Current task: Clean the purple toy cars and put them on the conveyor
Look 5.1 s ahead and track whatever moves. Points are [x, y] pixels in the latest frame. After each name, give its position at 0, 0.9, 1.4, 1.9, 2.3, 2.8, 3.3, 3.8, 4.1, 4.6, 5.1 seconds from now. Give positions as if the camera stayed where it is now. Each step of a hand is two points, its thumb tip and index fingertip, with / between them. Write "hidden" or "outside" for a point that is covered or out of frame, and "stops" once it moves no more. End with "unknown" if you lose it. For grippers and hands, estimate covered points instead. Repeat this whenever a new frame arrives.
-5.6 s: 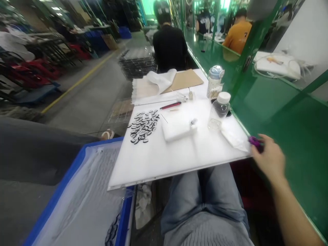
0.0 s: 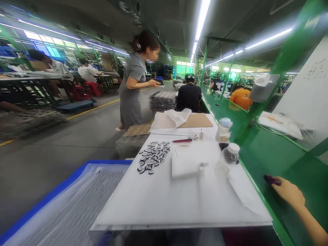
purple toy car: [272, 180] [196, 198] [202, 209] [205, 209] [205, 208] [205, 209] [205, 209] [205, 208] [206, 208] [206, 211] [200, 201]
white cleaning cloth: [246, 193] [246, 193] [246, 193] [246, 193] [246, 193] [246, 193] [246, 193] [246, 193] [246, 193] [246, 193] [237, 187]
clear plastic syringe: [202, 166] [202, 166] [216, 166] [214, 192] [236, 198] [235, 197] [235, 202] [236, 210] [232, 207] [209, 162] [195, 164]
right hand: [275, 182]/[273, 177] [208, 176]/[210, 168] [212, 166]/[210, 170] [210, 181]/[214, 194] [246, 182]/[230, 204] [243, 183]/[228, 205] [244, 190]/[227, 209] [247, 203]/[229, 216] [238, 196]/[227, 212] [213, 157]/[204, 169] [235, 179]/[234, 180]

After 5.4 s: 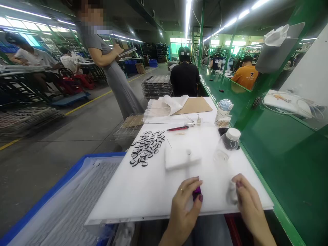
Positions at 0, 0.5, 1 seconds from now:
white cleaning cloth: [232, 192] [213, 214] [200, 219]
left hand: [200, 198]/[203, 184] [210, 206]/[205, 218] [205, 201]/[202, 215]
right hand: [237, 182]/[233, 191] [220, 198]/[222, 213] [209, 206]/[209, 218]

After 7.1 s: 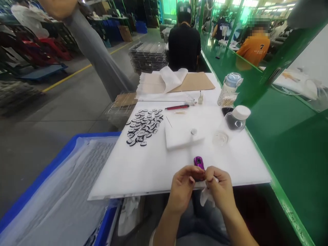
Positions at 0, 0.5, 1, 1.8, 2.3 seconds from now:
white cleaning cloth: [207, 195] [196, 172] [199, 177] [215, 175] [211, 176]
small black car part: [201, 174] [192, 176] [193, 175] [203, 172] [203, 175]
left hand: [195, 180]/[200, 174] [190, 175]/[195, 172] [191, 173]/[195, 169] [199, 173]/[201, 166] [200, 180]/[205, 160]
right hand: [205, 176]/[208, 186] [200, 174]/[193, 170] [203, 182]/[196, 179] [207, 171]/[206, 173] [210, 174]/[205, 173]

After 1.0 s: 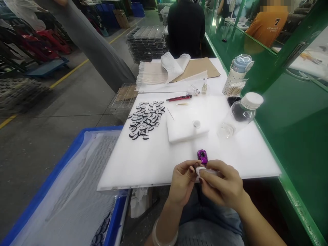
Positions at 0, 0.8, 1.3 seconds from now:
white cleaning cloth: [202, 172] [219, 169] [215, 169]
small black car part: [196, 169] [207, 165] [207, 168]
left hand: [195, 167]/[199, 162] [203, 165]/[205, 159] [204, 173]/[209, 153]
right hand: [207, 176]/[200, 173] [211, 164]/[210, 166] [214, 167]/[209, 166]

